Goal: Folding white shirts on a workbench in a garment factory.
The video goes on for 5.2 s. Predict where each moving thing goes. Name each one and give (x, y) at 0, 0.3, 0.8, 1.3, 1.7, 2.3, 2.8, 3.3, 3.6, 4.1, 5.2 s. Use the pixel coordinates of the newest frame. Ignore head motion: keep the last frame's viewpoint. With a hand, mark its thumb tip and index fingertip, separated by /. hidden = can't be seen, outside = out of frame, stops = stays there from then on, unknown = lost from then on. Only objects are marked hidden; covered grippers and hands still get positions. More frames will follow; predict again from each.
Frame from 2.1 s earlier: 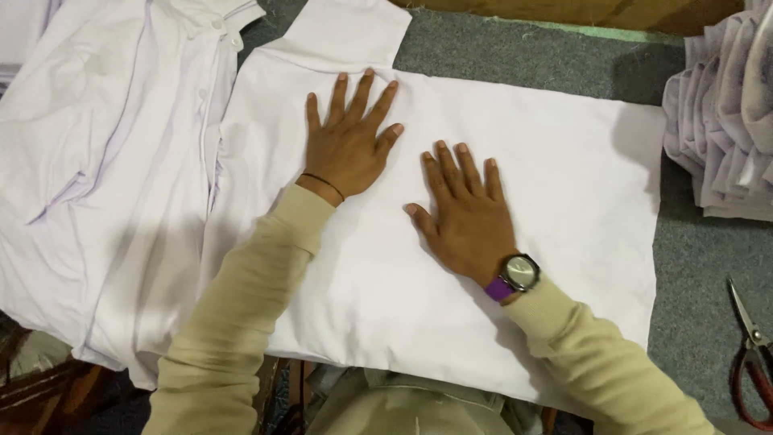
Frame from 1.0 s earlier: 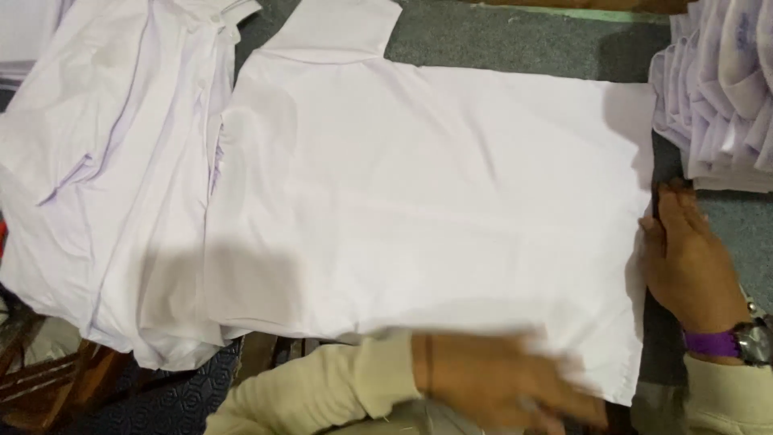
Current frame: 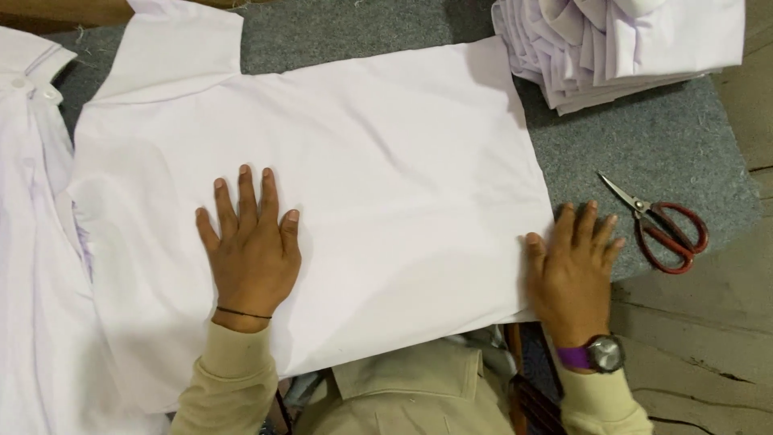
white short-sleeved shirt: (314, 211) (314, 211) (314, 211) (349, 218) (352, 210) (328, 194) (322, 188) (326, 181) (319, 180) (368, 197) (364, 193)
left hand: (292, 212)/(267, 171) (292, 211)/(266, 171) (302, 238)/(276, 185) (312, 375)/(326, 335) (157, 296)/(122, 261) (77, 321)/(94, 326) (99, 313)/(103, 343) (87, 318)/(108, 333) (54, 306)/(23, 310) (119, 72)/(82, 86) (70, 67)/(68, 78)
right hand: (507, 248)/(544, 202) (520, 267)/(543, 216) (553, 320)/(528, 300) (571, 322)/(542, 296) (468, 282)/(443, 243) (82, 165)/(81, 174) (75, 114)/(64, 116) (213, 8)/outside (210, 8)/outside (381, 60)/(386, 45) (439, 9)/(469, 23)

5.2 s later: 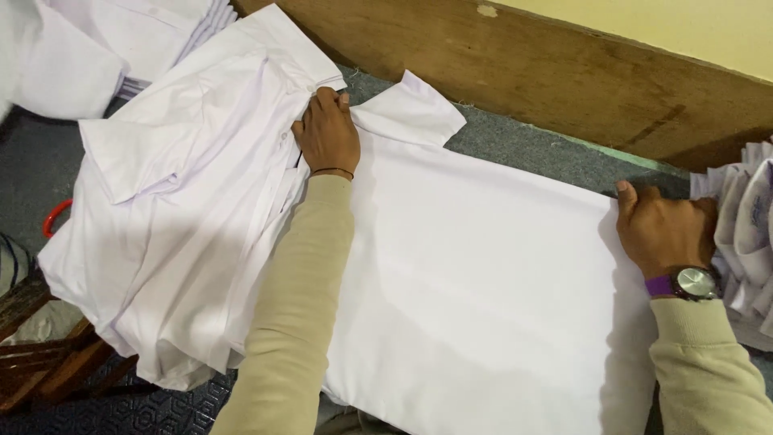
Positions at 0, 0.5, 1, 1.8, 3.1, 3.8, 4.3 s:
white short-sleeved shirt: (465, 284) (457, 297) (463, 290) (460, 289) (450, 278) (461, 287) (463, 291)
left hand: (343, 96)/(336, 101) (465, 189)/(457, 150) (380, 135)/(356, 106) (443, 189)/(438, 155) (412, 140)/(395, 105) (345, 110)/(342, 97) (380, 100)/(363, 94)
right hand: (622, 185)/(643, 208) (491, 213)/(507, 184) (581, 234)/(614, 206) (584, 238)/(632, 213) (601, 226)/(638, 203) (611, 235)/(629, 210) (617, 226)/(620, 217)

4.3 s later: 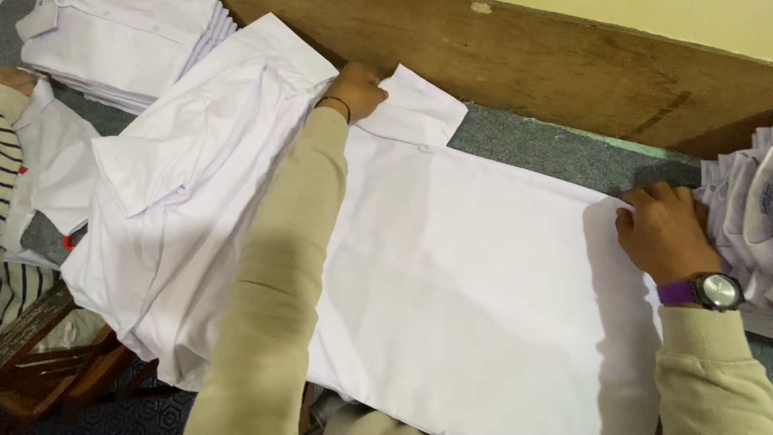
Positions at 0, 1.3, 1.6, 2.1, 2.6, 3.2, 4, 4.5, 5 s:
white short-sleeved shirt: (471, 284) (458, 315) (463, 313) (456, 314) (455, 314) (459, 308) (465, 313) (462, 303) (465, 291)
left hand: (380, 96)/(363, 91) (295, 244)/(310, 253) (287, 234)/(311, 237) (321, 153)/(325, 160) (319, 150)/(318, 153) (352, 167)/(354, 135) (420, 226)/(401, 166) (473, 217)/(473, 182) (449, 236)/(459, 230)
right hand: (625, 213)/(629, 204) (666, 330)/(650, 310) (678, 350)/(661, 314) (641, 281)/(641, 247) (668, 288)/(664, 267) (653, 284)/(660, 248) (602, 287)/(623, 255) (512, 252)/(506, 243) (516, 212)/(536, 169)

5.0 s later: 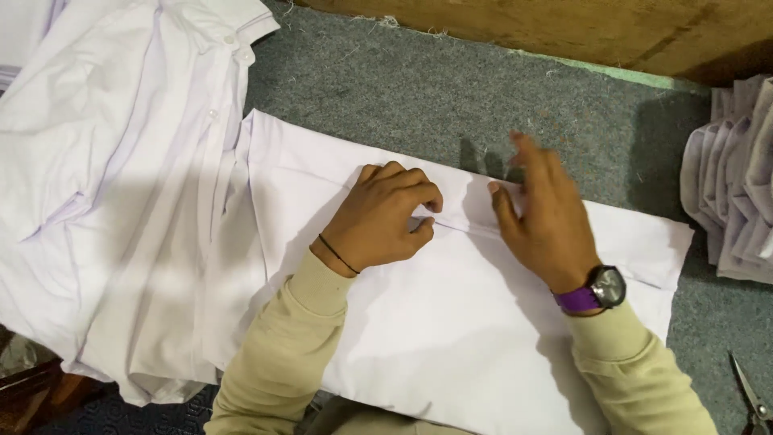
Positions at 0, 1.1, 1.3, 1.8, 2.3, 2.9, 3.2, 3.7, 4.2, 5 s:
white short-sleeved shirt: (447, 284) (455, 294) (454, 302) (447, 294) (442, 301) (443, 298) (449, 295) (443, 301) (449, 298) (450, 301)
left hand: (424, 220)/(435, 212) (261, 163)/(277, 132) (275, 270)/(291, 240) (266, 300)/(290, 272) (273, 257)/(281, 230) (272, 208)/(269, 218) (267, 206)/(257, 216) (323, 218)/(318, 179) (340, 222)/(319, 169) (322, 217)/(305, 159)
right hand: (500, 185)/(523, 132) (457, 235)/(444, 211) (404, 229)/(389, 212) (473, 135)/(482, 82) (370, 261)/(360, 240) (366, 216)/(362, 202) (365, 216)/(367, 200) (365, 236)/(359, 201) (374, 257)/(374, 207) (611, 263)/(620, 215)

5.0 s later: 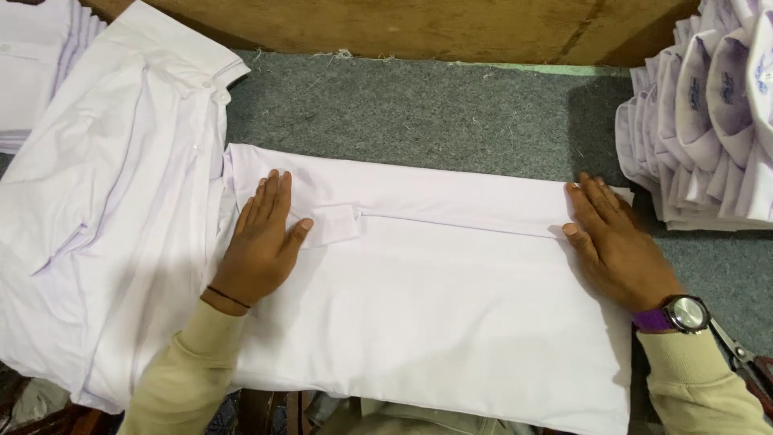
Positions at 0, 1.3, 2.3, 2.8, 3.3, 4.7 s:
white short-sleeved shirt: (429, 284) (425, 278) (428, 255) (429, 267) (434, 261) (439, 246)
left hand: (302, 222)/(283, 174) (331, 193)/(315, 149) (234, 381)/(243, 372) (199, 392)/(199, 416) (202, 334)/(207, 307) (271, 241)/(254, 213)
right hand: (568, 229)/(570, 187) (551, 224)/(572, 177) (617, 388)/(607, 365) (645, 401)/(626, 386) (656, 370)/(644, 358) (630, 316)/(631, 300)

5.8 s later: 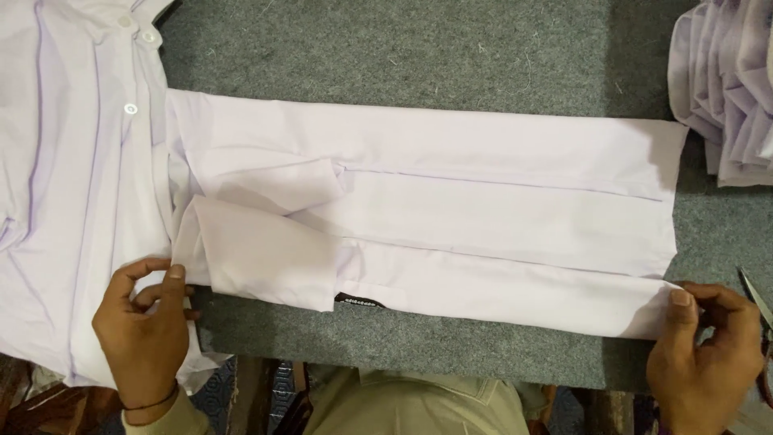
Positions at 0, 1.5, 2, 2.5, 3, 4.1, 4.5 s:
white short-sleeved shirt: (423, 211) (421, 220) (418, 232) (424, 223) (425, 223) (424, 231) (425, 220)
left hand: (177, 269)/(172, 265) (264, 205)/(269, 201) (263, 224)/(261, 223) (194, 123)/(182, 108) (273, 165)/(239, 109) (212, 198)/(197, 169) (229, 225)/(218, 190)
right hand: (684, 291)/(692, 291) (627, 186)/(626, 180) (625, 221)/(623, 206) (546, 190)/(579, 130) (529, 192)/(574, 122) (444, 194)/(441, 149) (317, 207)/(302, 176)

